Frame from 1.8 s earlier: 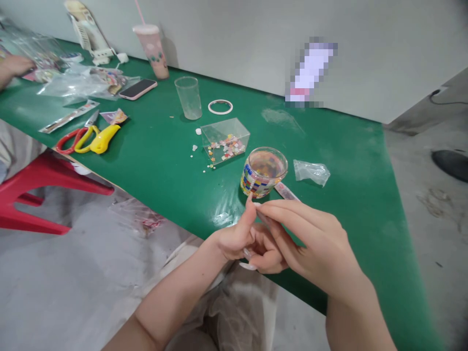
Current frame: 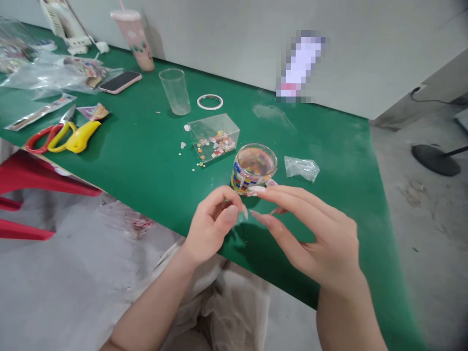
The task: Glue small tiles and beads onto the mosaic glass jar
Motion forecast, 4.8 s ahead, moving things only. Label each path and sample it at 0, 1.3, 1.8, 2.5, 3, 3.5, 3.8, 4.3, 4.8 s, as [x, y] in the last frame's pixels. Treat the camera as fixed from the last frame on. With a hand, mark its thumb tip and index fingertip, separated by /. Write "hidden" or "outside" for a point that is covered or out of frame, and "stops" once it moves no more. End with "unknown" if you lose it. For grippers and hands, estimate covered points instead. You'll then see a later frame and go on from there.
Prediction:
left hand: [232, 208]/[244, 215] [144, 201]/[131, 232] unknown
right hand: [265, 213]/[256, 197] [200, 263]/[200, 224] [271, 268]/[302, 239] [353, 273]/[363, 250] [323, 239]/[327, 224] [322, 241]/[327, 224] [320, 243]/[324, 226] [322, 245]/[325, 229] [189, 185]/[183, 195]

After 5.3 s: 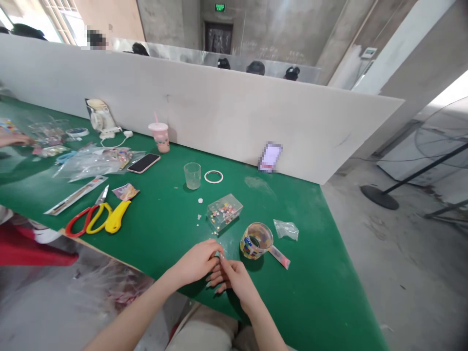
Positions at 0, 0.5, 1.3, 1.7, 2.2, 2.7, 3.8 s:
small white square tile: hidden hidden [256, 270] [258, 261] [258, 263] [261, 271] hidden
left hand: [214, 259]/[221, 262] [225, 263]/[229, 266] [251, 259]/[252, 263] [263, 263]/[260, 274] [259, 266]/[261, 275] [269, 272]/[259, 289] [284, 292]/[274, 305]
right hand: [219, 254]/[212, 272] [229, 259]/[220, 274] [255, 268]/[241, 267] [261, 276]/[252, 263] [263, 281]/[253, 264] [265, 283]/[253, 270] [295, 266]/[288, 249]

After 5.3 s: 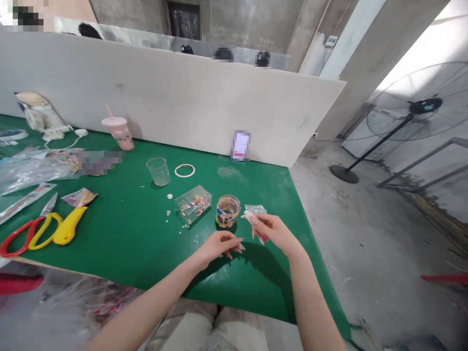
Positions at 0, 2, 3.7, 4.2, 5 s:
pink glue tube: [256, 223] [284, 164] hidden [263, 185] [250, 196]
small white square tile: hidden [261, 188] [256, 188] [249, 184] [217, 159]
left hand: [247, 239]/[241, 247] [257, 180]/[260, 196] [252, 179]/[257, 198] [245, 171]/[248, 194] [213, 149]/[222, 168]
right hand: [250, 220]/[248, 227] [280, 165]/[270, 170] unknown

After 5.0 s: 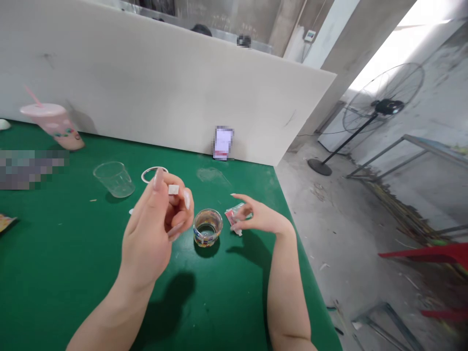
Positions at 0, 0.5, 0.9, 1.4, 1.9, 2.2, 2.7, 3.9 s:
mosaic glass jar: [208, 228] [203, 229] [194, 203] hidden hidden hidden hidden hidden
pink glue tube: [233, 220] [234, 226] [235, 230] stops
small white square tile: [173, 189] [158, 184] [183, 190] hidden hidden hidden hidden hidden
left hand: [164, 173]/[184, 203] [144, 164]/[168, 193] [173, 181]/[186, 200] [203, 188]/[206, 199] [205, 190]/[208, 204] [205, 188]/[206, 203] [198, 188]/[193, 208] [152, 180]/[169, 195]
right hand: [233, 229]/[232, 194] [215, 252]/[202, 202] [235, 213]/[227, 178] [230, 219]/[238, 177] [227, 224]/[242, 174] [229, 217]/[235, 177] [233, 215]/[224, 183] [251, 219]/[215, 186]

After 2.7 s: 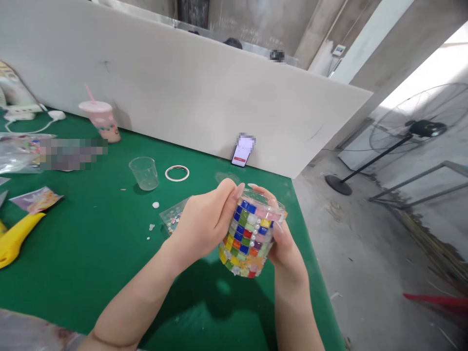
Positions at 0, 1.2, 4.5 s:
mosaic glass jar: [252, 234] [255, 251] [226, 249]
left hand: [237, 191]/[229, 209] [209, 179]/[216, 194] unknown
right hand: [269, 222]/[256, 189] [292, 229]/[248, 191] [215, 248]/[232, 221]

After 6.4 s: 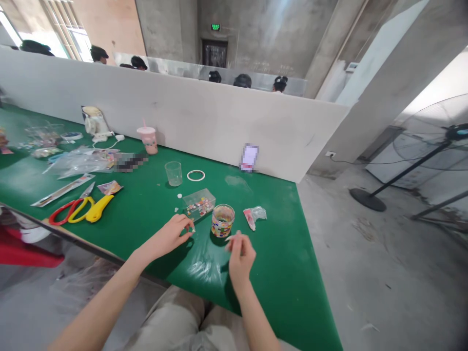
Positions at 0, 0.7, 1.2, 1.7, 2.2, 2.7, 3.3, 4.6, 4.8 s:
pink glue tube: [249, 218] [249, 218] [249, 218] [249, 218] [249, 218] [249, 218] [247, 214] [258, 175] [262, 178]
left hand: [192, 232]/[193, 231] [207, 242]/[208, 241] [216, 243]/[208, 251] [221, 240]/[215, 251] [226, 253]/[223, 266] [221, 241]/[215, 264] [216, 240]/[208, 260] [236, 178]/[231, 197] [237, 174]/[233, 193]
right hand: [234, 232]/[225, 236] [209, 230]/[201, 246] [207, 242]/[205, 240] [218, 235]/[213, 250] [223, 234]/[228, 268] [254, 220]/[257, 222] [244, 215]/[248, 212] [262, 172]/[255, 171] [261, 171]/[259, 180]

